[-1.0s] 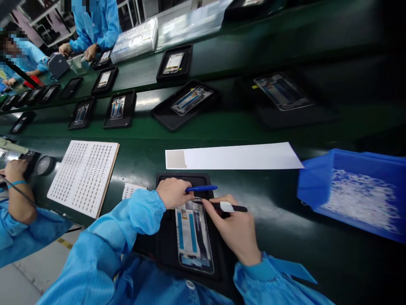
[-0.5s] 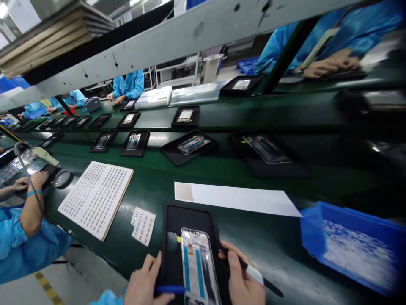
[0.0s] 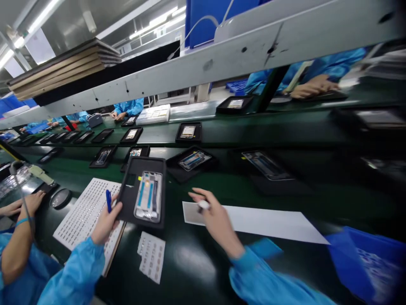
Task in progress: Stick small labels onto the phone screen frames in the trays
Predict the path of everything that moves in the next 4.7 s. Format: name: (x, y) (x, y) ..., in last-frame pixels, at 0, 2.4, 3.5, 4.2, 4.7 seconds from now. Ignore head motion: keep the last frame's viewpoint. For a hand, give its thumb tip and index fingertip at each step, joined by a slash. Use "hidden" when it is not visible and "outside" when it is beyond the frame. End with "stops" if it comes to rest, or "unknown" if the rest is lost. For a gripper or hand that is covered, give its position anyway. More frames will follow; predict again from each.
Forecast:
blue pen-shaped applicator: hidden hidden (140, 249) (138, 247) (190, 303)
black tweezers with white wrap: (203, 205) outside (163, 288) (198, 278) (246, 287)
right hand: (198, 201)/(192, 192) outside (168, 289)/(156, 292) (183, 272)/(181, 274) (220, 272)/(225, 271)

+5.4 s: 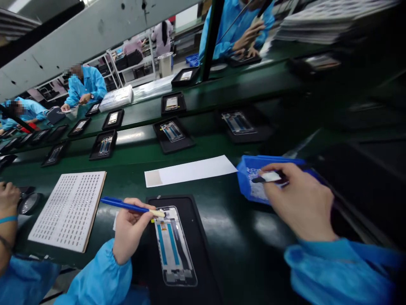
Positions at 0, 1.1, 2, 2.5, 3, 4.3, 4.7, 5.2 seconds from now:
blue pen-shaped applicator: (132, 207) (161, 210) (152, 216) (150, 200) (149, 189) (166, 197) (157, 182) (175, 205)
black tweezers with white wrap: (270, 177) (188, 222) (188, 223) (197, 197) (205, 174) (180, 172) (201, 205) (196, 209)
left hand: (152, 210)/(141, 207) (170, 212)/(169, 210) (151, 208)/(155, 212) unknown
right hand: (262, 177)/(259, 173) (184, 217)/(179, 213) (184, 219)/(178, 214) unknown

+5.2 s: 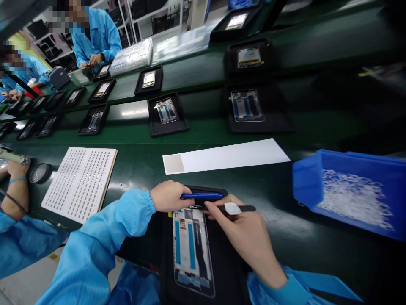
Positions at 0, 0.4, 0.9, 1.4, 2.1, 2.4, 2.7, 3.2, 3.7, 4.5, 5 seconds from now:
blue pen-shaped applicator: (198, 197) (199, 198) (203, 201) (201, 199) (154, 261) (105, 161) (87, 125) (141, 133) (144, 150) (131, 130) (124, 144)
black tweezers with white wrap: (231, 208) (231, 209) (229, 210) (226, 215) (280, 250) (263, 209) (231, 202) (229, 199) (226, 198) (224, 195) (244, 200)
black tray with phone frame: (194, 247) (194, 247) (194, 247) (194, 247) (191, 237) (127, 149) (107, 122) (104, 124) stops
black tray with phone frame: (167, 113) (167, 113) (167, 113) (167, 113) (167, 113) (167, 113) (167, 113) (167, 113) (162, 130) (155, 131) (172, 161)
left hand: (192, 202)/(188, 204) (192, 203)/(190, 202) (191, 204)/(190, 201) (192, 203)/(190, 201) (161, 268)/(156, 226) unknown
right hand: (207, 203)/(211, 210) (207, 202)/(211, 210) (209, 202)/(210, 205) (205, 206)/(208, 211) (253, 225)/(240, 222) (252, 191)/(242, 179) (222, 190)/(217, 180) (223, 189)/(215, 180) (221, 191)/(213, 180) (220, 191)/(214, 179) (233, 191)/(230, 181)

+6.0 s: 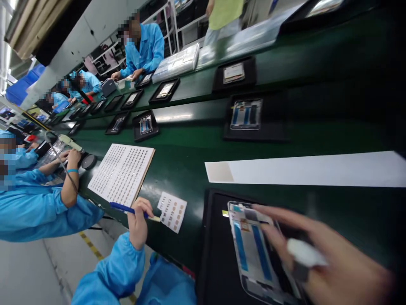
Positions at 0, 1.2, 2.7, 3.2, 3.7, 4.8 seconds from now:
blue pen-shaped applicator: (134, 212) (160, 202) (193, 223) (210, 201) (211, 194) (239, 214)
black tweezers with white wrap: (304, 254) (214, 248) (282, 245) outside (330, 243) (305, 257)
left hand: (137, 203)/(153, 217) (174, 210)/(172, 207) (226, 229)/(219, 230) (248, 217)/(218, 204) (233, 202)/(231, 201) (260, 222)/(263, 222)
right hand: (264, 230)/(258, 208) (199, 231)/(190, 224) (246, 228)/(250, 220) (400, 238)/outside (319, 222)/(295, 213) (293, 240)/(281, 227)

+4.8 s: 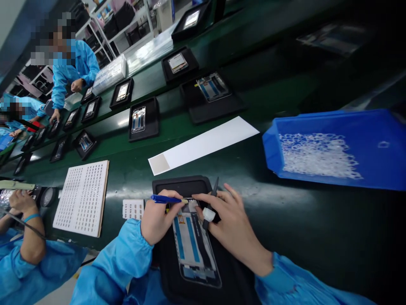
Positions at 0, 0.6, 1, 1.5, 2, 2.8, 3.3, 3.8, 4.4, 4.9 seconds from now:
blue pen-shaped applicator: (167, 200) (175, 205) (187, 214) (179, 210) (197, 221) (174, 177) (174, 178) (163, 167) (188, 191) (190, 193)
black tweezers with white wrap: (209, 213) (209, 214) (209, 215) (207, 216) (208, 216) (182, 146) (181, 147) (226, 170) (220, 198) (219, 197)
left hand: (180, 201)/(182, 199) (185, 202)/(186, 200) (187, 205)/(191, 204) (170, 205)/(176, 209) (182, 216)/(189, 210) (162, 173)/(172, 168) (163, 173)/(172, 168) (156, 170)/(163, 161) (185, 198)/(183, 199) (185, 199)/(184, 198)
right hand: (202, 204)/(194, 198) (204, 204)/(193, 199) (204, 204)/(194, 200) (198, 207)/(193, 201) (201, 209)/(193, 203) (167, 150)/(175, 152) (168, 152)/(176, 155) (197, 167)/(212, 176) (195, 195)/(202, 204) (195, 194)/(202, 204)

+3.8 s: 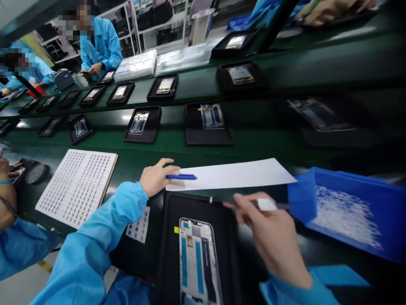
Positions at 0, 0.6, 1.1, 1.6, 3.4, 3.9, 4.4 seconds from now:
blue pen-shaped applicator: (179, 177) (204, 211) (205, 213) (209, 217) (143, 133) (159, 148) (156, 146)
black tweezers with white wrap: (265, 205) (245, 230) (244, 229) (246, 233) (239, 196) (195, 143) (214, 142)
black tray with phone frame: (199, 257) (199, 257) (199, 257) (199, 257) (158, 132) (152, 128) (155, 129)
black tray with phone frame: (210, 121) (210, 121) (210, 121) (210, 121) (210, 121) (188, 121) (204, 124)
left hand: (171, 178)/(180, 172) (199, 217)/(194, 217) (199, 218)/(195, 217) (199, 221)/(196, 216) (143, 135)/(139, 130) (155, 145)/(153, 142) (149, 147)/(155, 139)
right hand: (231, 192)/(240, 205) (217, 220)/(219, 229) (218, 218)/(218, 230) (220, 223)/(227, 239) (217, 190)/(220, 178) (195, 143)/(190, 135) (209, 143)/(209, 137)

